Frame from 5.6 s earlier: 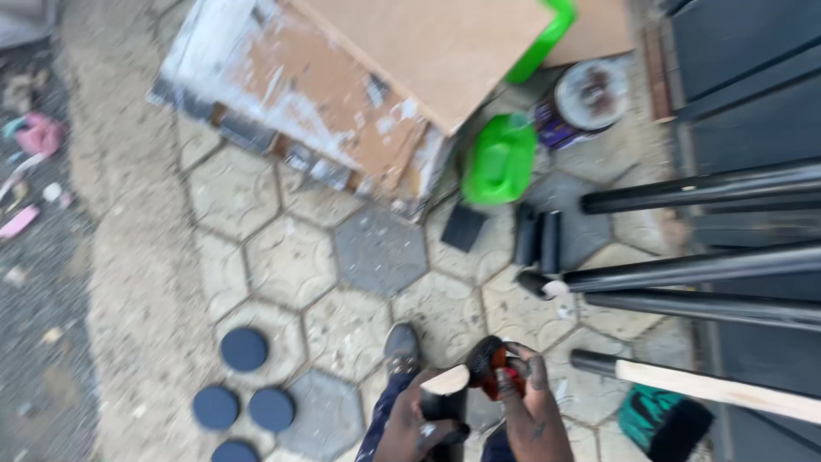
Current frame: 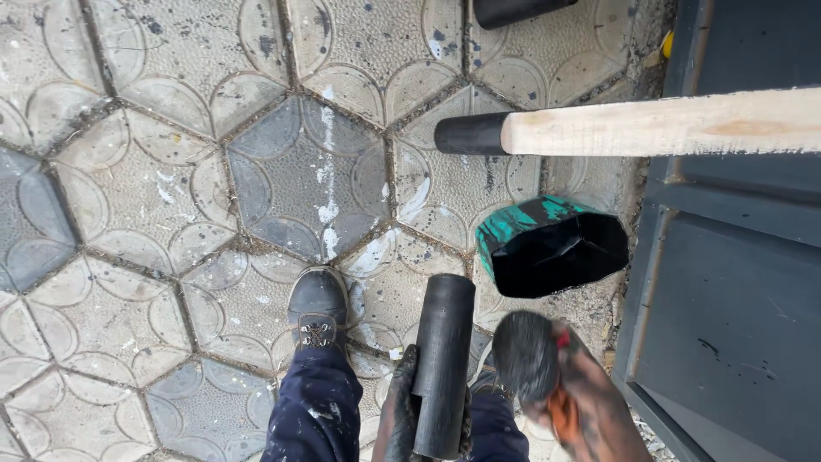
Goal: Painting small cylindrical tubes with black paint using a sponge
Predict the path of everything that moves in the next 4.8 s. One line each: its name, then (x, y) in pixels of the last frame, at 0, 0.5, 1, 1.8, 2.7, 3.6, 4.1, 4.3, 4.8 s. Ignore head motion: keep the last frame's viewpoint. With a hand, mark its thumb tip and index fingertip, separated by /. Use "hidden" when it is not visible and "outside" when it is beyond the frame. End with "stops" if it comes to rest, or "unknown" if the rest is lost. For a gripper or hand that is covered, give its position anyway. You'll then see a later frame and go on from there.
short black cylindrical tube: hidden (419, 348) (415, 313) (414, 295) (408, 286) (390, 303) (372, 307) (362, 304) (372, 305)
orange sponge pad with red tie: (534, 366) (511, 373) (483, 340) (459, 374) (448, 355) (412, 328) (374, 304) (328, 349) (346, 373)
right hand: (556, 359)/(529, 327) (537, 373)/(518, 345) (488, 331)/(482, 319) (455, 388)/(456, 374) (448, 355)/(451, 343) (415, 331)/(411, 322) (371, 311)/(369, 305) (337, 363)/(322, 345) (354, 367)/(352, 364)

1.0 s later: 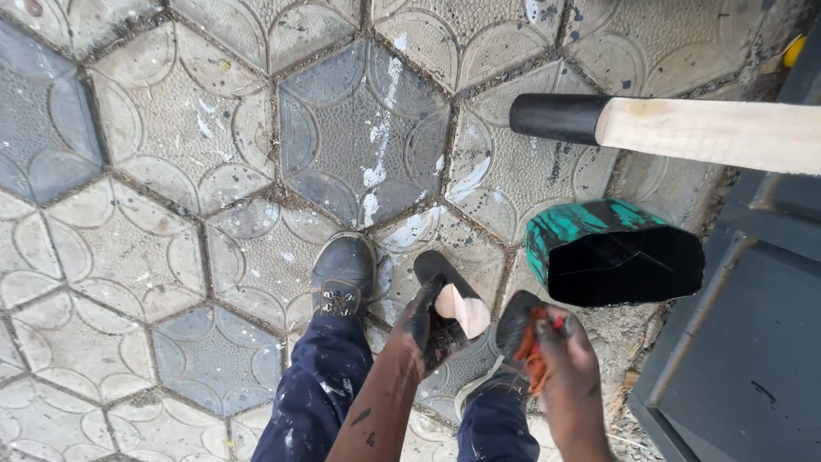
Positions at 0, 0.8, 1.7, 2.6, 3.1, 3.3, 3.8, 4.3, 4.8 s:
short black cylindrical tube: (452, 294) (455, 275) (450, 264) (423, 278) (400, 279) (392, 274) (402, 277) (418, 288) (419, 292)
orange sponge pad with red tie: (529, 336) (490, 367) (488, 346) (450, 309) (411, 277) (359, 317) (374, 345) (409, 313) (442, 241)
left hand: (439, 277)/(455, 284) (440, 266)/(453, 277) (431, 252)/(447, 256) (412, 292)/(408, 284) (382, 303)/(387, 286) (383, 307)/(379, 294) (389, 299)/(388, 276) (394, 303)/(393, 283) (404, 313)/(399, 292)
right hand: (539, 328)/(528, 313) (484, 381)/(487, 367) (488, 346)/(492, 334) (454, 314)/(449, 303) (408, 284)/(405, 277) (367, 333)/(353, 311) (386, 341)/(380, 337) (428, 285)/(431, 291) (443, 260)/(434, 251)

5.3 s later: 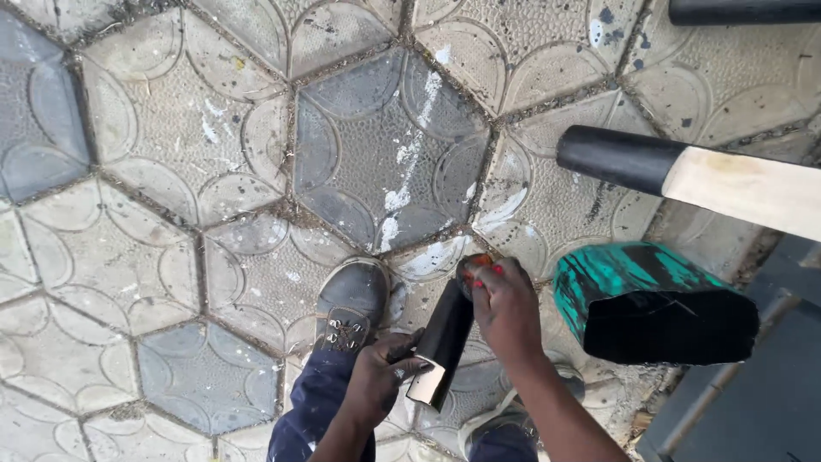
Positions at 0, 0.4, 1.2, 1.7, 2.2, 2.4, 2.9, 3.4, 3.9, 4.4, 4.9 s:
short black cylindrical tube: (443, 343) (450, 324) (424, 306) (413, 295) (406, 292) (396, 282) (397, 276) (466, 280) (473, 281) (473, 281) (472, 290)
orange sponge pad with red tie: (476, 275) (493, 425) (452, 337) (375, 390) (438, 307) (368, 391) (414, 315) (640, 327) (633, 312) (614, 333) (631, 334)
left hand: (427, 363)/(423, 334) (435, 350)/(425, 318) (416, 340)/(415, 314) (388, 342)/(399, 335) (382, 401)/(376, 405) (376, 387)/(370, 396) (391, 311)/(404, 306) (477, 315)/(489, 303) (495, 340)/(508, 349) (550, 386)/(536, 385) (556, 299)/(552, 262)
right hand: (476, 291)/(467, 274) (487, 412)/(480, 400) (459, 339)/(453, 330) (361, 414)/(376, 413) (441, 305)/(439, 311) (361, 404)/(372, 405) (425, 302)/(417, 302) (645, 327)/(656, 315) (645, 310)/(648, 300) (627, 324)/(615, 321) (650, 333)/(643, 328)

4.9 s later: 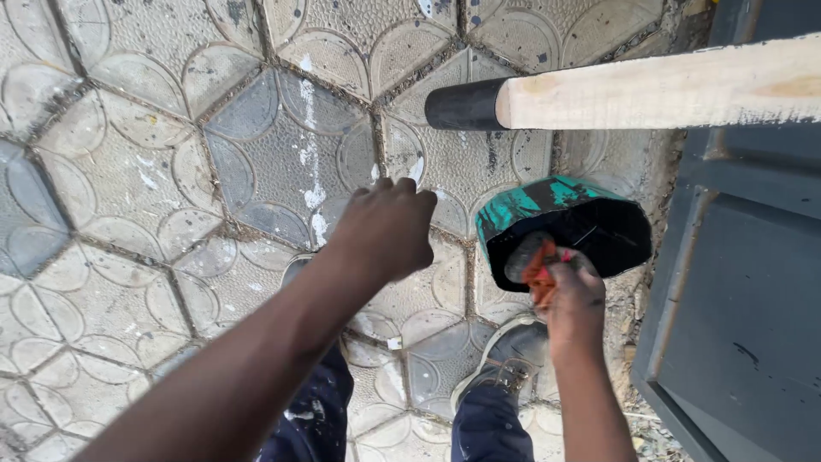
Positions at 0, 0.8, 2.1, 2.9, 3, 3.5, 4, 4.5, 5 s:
short black cylindrical tube: (371, 257) (372, 270) (340, 269) (318, 276) (326, 275) (321, 284) (326, 277) (329, 261) (327, 272)
orange sponge pad with red tie: (532, 264) (538, 274) (442, 317) (320, 327) (332, 300) (342, 281) (333, 263) (430, 295) (446, 312)
left hand: (426, 244)/(424, 215) (386, 243)/(388, 229) (332, 279)/(293, 253) (313, 296)/(276, 277) (324, 300)/(283, 276) (326, 299)/(281, 274) (335, 293)/(282, 275) (332, 269)/(292, 269) (339, 314)/(333, 305)
right hand: (547, 259)/(543, 256) (554, 276)/(545, 273) (459, 309)/(450, 288) (321, 319)/(317, 314) (340, 305)/(327, 294) (347, 289)/(338, 276) (343, 272)/(329, 265) (435, 279)/(428, 270) (455, 298)/(450, 284)

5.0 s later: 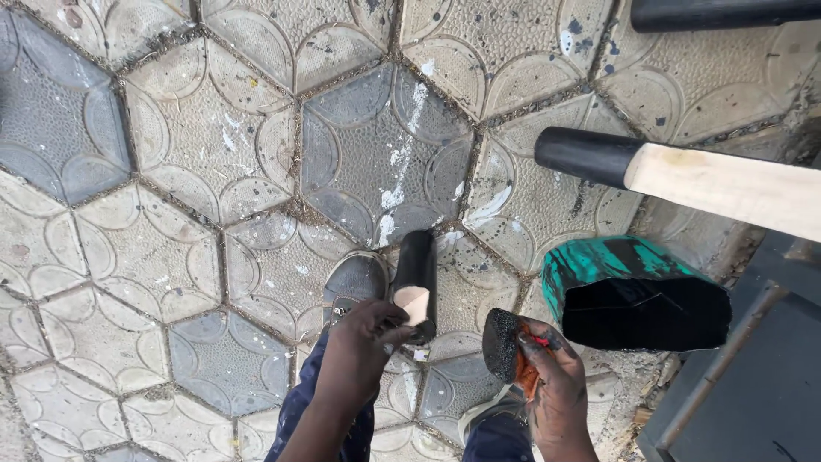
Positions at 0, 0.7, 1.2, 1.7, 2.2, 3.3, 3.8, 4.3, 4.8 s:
short black cylindrical tube: (414, 287) (391, 285) (359, 256) (364, 259) (359, 266) (353, 238) (383, 232) (382, 225) (382, 225)
orange sponge pad with red tie: (511, 349) (412, 251) (350, 289) (342, 264) (399, 214) (418, 221) (451, 287) (445, 295) (437, 291)
left hand: (409, 329)/(402, 318) (371, 341)/(376, 327) (328, 299)/(337, 293) (332, 315)/(327, 316) (321, 308)/(324, 302) (332, 299)/(344, 287) (371, 279)/(367, 288) (374, 260)/(382, 271) (368, 267)/(375, 284)
right hand: (526, 338)/(518, 321) (417, 264)/(409, 256) (358, 299)/(347, 279) (345, 264)/(347, 261) (398, 216)/(396, 211) (420, 219)/(423, 215) (464, 272)/(464, 266) (456, 278)/(458, 271) (436, 282)/(450, 263)

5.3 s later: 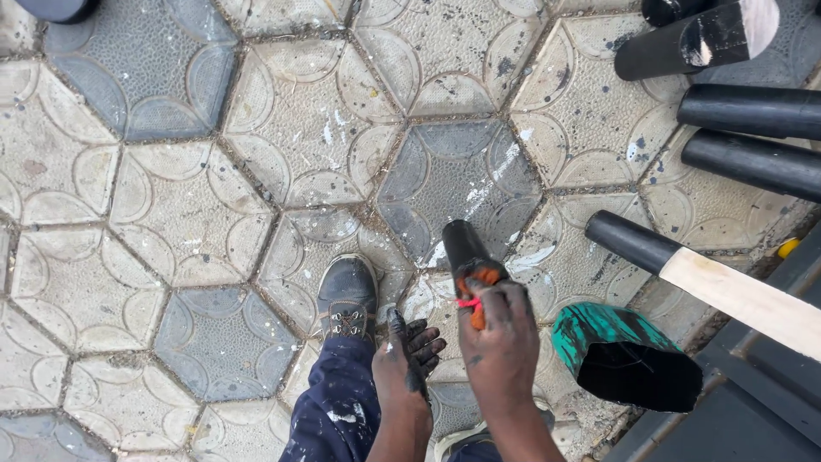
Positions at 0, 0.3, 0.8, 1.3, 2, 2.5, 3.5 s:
orange sponge pad with red tie: (480, 290) (515, 298) (515, 322) (459, 351) (419, 339) (414, 337) (440, 341)
left hand: (395, 319)/(423, 324) (400, 384)/(431, 382) (454, 380)/(464, 379) (452, 368)/(448, 372) (425, 343)/(430, 357) (421, 336)/(428, 352) (458, 357)/(446, 375)
right hand: (464, 308)/(474, 292) (513, 296)/(526, 283) (506, 327)/(528, 313) (486, 386)/(490, 358) (455, 293)/(505, 275) (457, 288)/(515, 265) (490, 338)/(497, 374)

